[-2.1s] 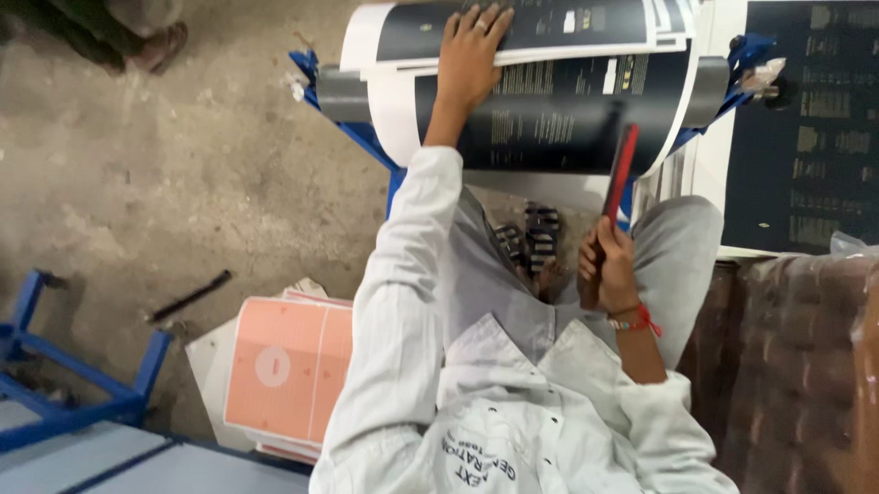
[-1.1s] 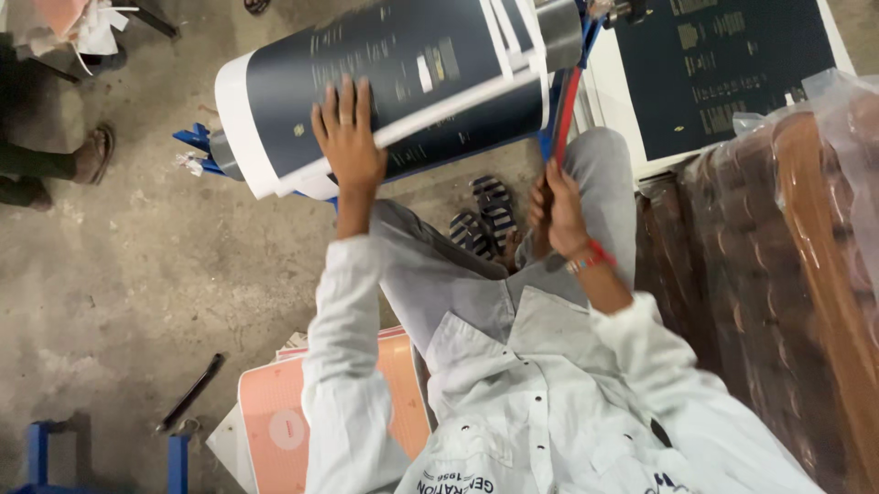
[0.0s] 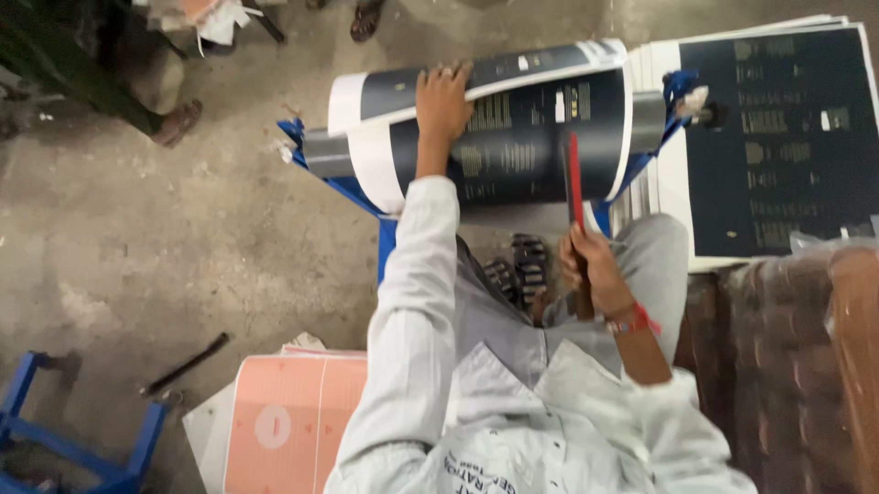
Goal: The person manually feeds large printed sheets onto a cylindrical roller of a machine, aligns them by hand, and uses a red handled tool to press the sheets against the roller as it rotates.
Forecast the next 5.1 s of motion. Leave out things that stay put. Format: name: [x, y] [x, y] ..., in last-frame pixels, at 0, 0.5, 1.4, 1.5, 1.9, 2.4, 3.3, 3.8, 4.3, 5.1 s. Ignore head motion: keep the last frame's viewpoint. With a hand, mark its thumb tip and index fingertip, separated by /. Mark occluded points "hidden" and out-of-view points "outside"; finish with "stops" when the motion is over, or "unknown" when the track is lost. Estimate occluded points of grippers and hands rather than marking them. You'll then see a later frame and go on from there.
red knife-like tool with wooden handle: [577, 220] [605, 250] [619, 136] [577, 160] [569, 175] [625, 149] [629, 144] [621, 179] [623, 154] [610, 227]
bunch of dark navy printed sheets: [481, 75] [473, 101] [473, 72] [477, 84] [472, 96] [463, 96] [472, 81] [469, 80] [473, 84] [446, 61]
left hand: [466, 97]/[468, 61] [458, 135]/[468, 99] [463, 102]/[470, 63] [463, 111]/[476, 75] [460, 148]/[475, 109] [460, 133]/[471, 95] [464, 109]/[470, 65] [467, 108]/[470, 66] [466, 122]/[474, 78] [436, 69]/[440, 39]
right hand: [580, 226]/[574, 254] [607, 252]/[592, 271] [612, 139]/[593, 152] [565, 154]/[550, 165] [559, 176]/[552, 191] [626, 154]/[632, 150] [638, 149]/[650, 153] [623, 195]/[625, 194] [620, 167]/[600, 173] [613, 225]/[598, 235]

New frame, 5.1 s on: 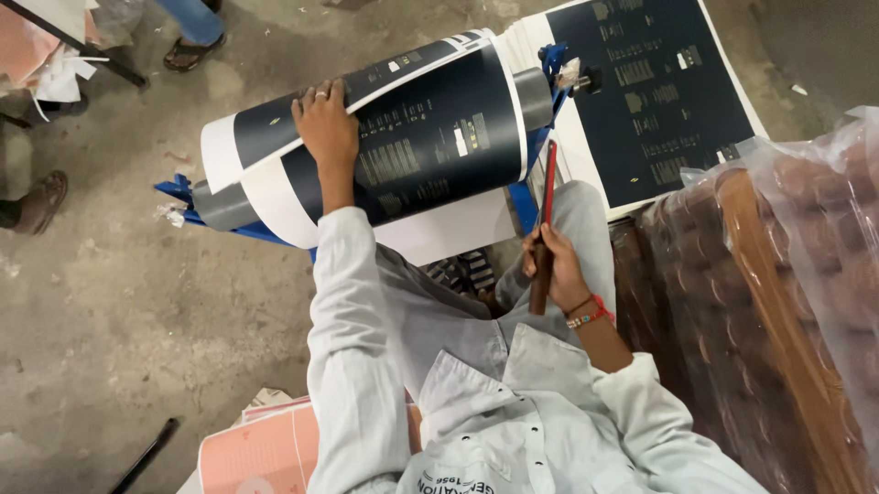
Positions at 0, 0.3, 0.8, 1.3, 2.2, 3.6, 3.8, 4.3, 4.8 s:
red knife-like tool with wooden handle: [545, 226] [528, 227] [526, 174] [527, 181] [478, 217] [529, 382] stops
bunch of dark navy printed sheets: [350, 99] [355, 116] [369, 126] [363, 112] [382, 135] [412, 180] [426, 192] [498, 106] [457, 131]
left hand: [342, 108]/[339, 79] [352, 144]/[348, 111] [362, 171]/[362, 134] [396, 178]/[373, 143] [395, 184]/[379, 135] [419, 301]/[406, 274] [312, 247]/[287, 253] [365, 229]/[373, 227] [453, 259]/[455, 249]
right hand: [547, 224]/[537, 236] [533, 232]/[523, 243] [517, 181]/[509, 193] [512, 184]/[506, 196] [470, 224]/[470, 237] [534, 194]/[533, 167] [547, 231]/[543, 219] [592, 122]/[581, 87] [625, 172]/[615, 137]

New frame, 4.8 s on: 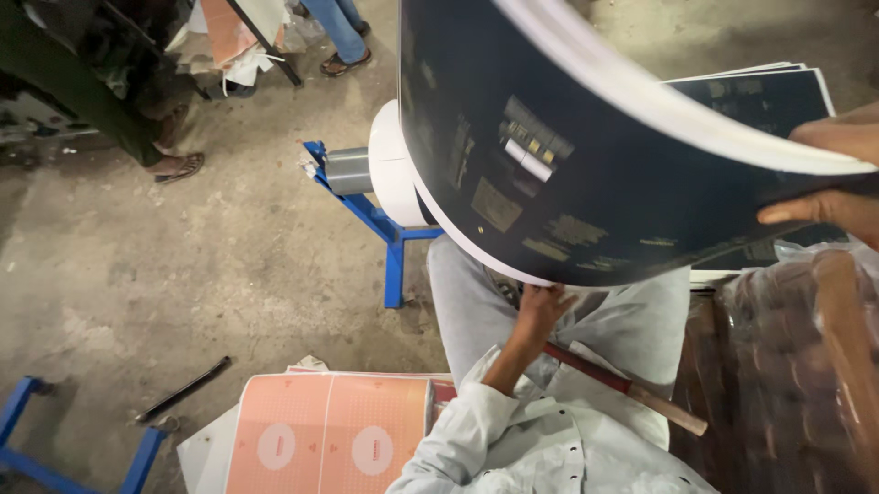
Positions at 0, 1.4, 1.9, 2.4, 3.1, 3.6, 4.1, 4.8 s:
bunch of dark navy printed sheets: [591, 158] [574, 255] [557, 244] [603, 152] [580, 188] [587, 201] [543, 153] [614, 162]
left hand: [550, 280]/[552, 273] [363, 213]/[366, 191] [440, 255]/[398, 213] [458, 241]/[441, 227] [536, 267]/[529, 259] [538, 309]/[530, 297] [499, 219]/[491, 206] [471, 167]/[465, 163]
right hand: [772, 223]/[768, 185] [830, 239]/[865, 202] [781, 241]/[803, 211] [766, 223]/[786, 192] [564, 186]/[533, 133] [568, 127]/[571, 94] [632, 111]/[648, 87] [777, 151]/[769, 142]

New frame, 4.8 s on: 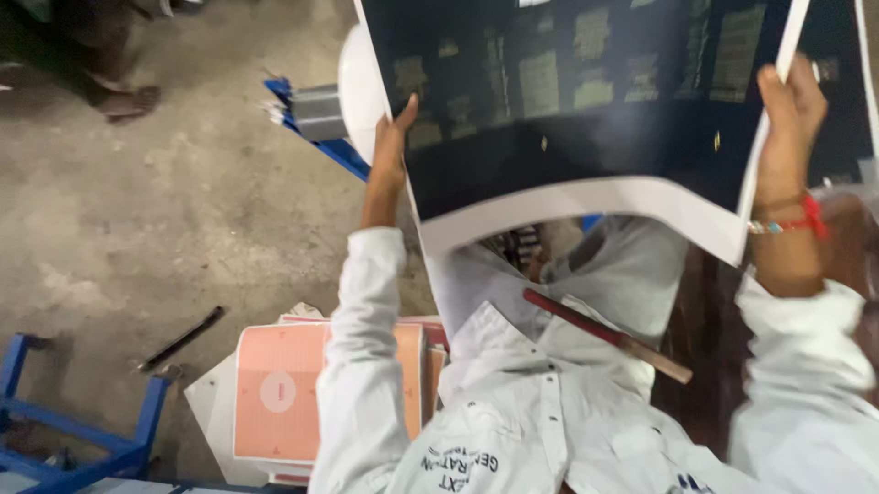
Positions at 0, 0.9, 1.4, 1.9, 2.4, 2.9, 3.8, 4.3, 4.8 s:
bunch of dark navy printed sheets: [577, 89] [549, 97] [547, 88] [536, 99] [485, 177] [550, 177] [579, 188] [573, 182] [568, 177]
left hand: [414, 97]/[409, 90] [376, 208]/[367, 194] [395, 214]/[371, 199] [397, 226]/[367, 209] [400, 229]/[372, 228] [447, 324]/[427, 303] [424, 293]/[417, 289] [422, 296]/[414, 283] [424, 292]/[414, 265]
right hand: [761, 76]/[754, 63] [683, 199]/[697, 185] [660, 187]/[674, 173] [679, 201]/[707, 181] [692, 210]/[706, 193] [725, 227]/[758, 197] [768, 239]/[760, 239] unknown

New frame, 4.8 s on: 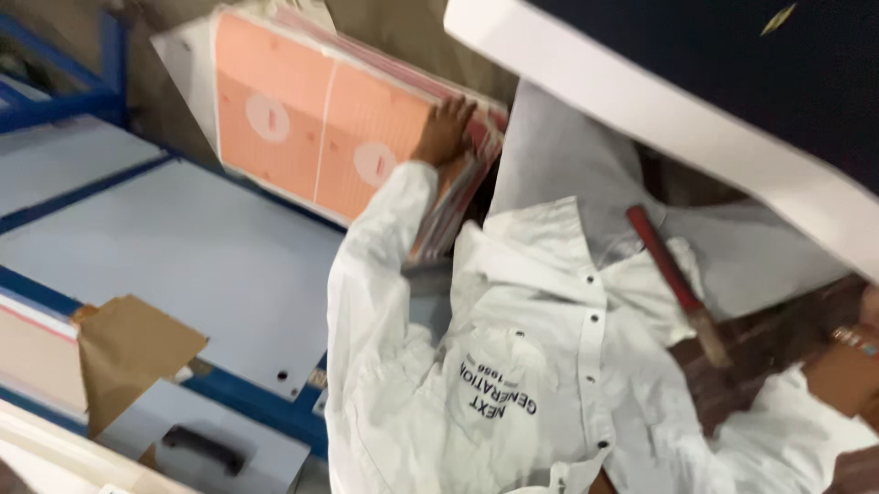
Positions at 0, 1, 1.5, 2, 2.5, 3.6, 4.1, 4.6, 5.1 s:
bunch of dark navy printed sheets: [728, 75] outside outside outside outside outside outside outside outside
left hand: [467, 139]/[470, 102] [501, 25]/[481, 14] [526, 75]/[517, 41] [518, 83]/[504, 57] [528, 83]/[502, 49] [531, 74]/[496, 46] [529, 73]/[498, 51] [530, 74]/[500, 52] [533, 76]/[503, 56]
right hand: [867, 259]/[877, 252] [839, 214]/[867, 212] [859, 232]/[878, 224] [829, 217]/[839, 212] [841, 219]/[855, 213] [852, 229]/[860, 223] [851, 230]/[849, 228] [847, 231]/[855, 228] [841, 234]/[857, 226]

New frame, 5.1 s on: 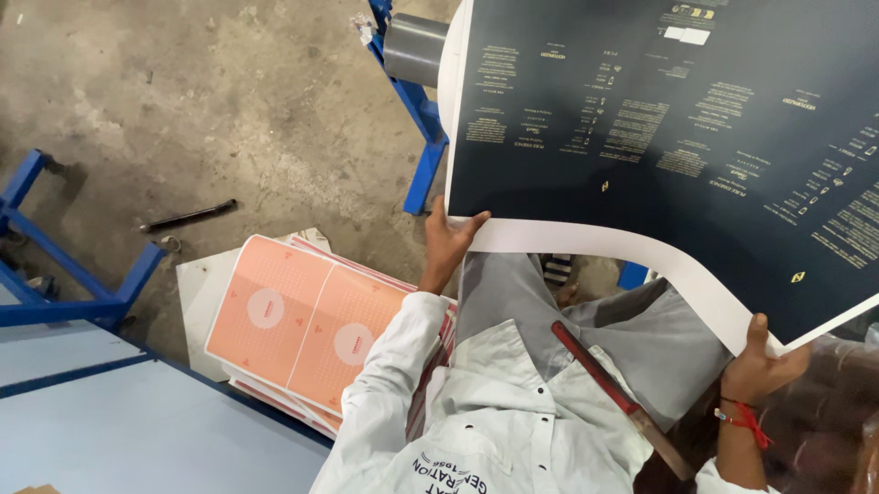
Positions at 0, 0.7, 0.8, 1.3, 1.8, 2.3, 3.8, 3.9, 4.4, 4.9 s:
bunch of dark navy printed sheets: [666, 130] [674, 124] [673, 125] [663, 119] [657, 119] [654, 123] [656, 118] [656, 118] [657, 120] [661, 106]
right hand: [760, 325]/[772, 319] [805, 275]/[808, 289] [799, 266]/[803, 281] [804, 261]/[803, 273] [770, 305]/[789, 301] [774, 306]/[808, 299] [774, 304]/[791, 298] [774, 305]/[792, 300] [772, 299]/[790, 292] [758, 278]/[779, 274]

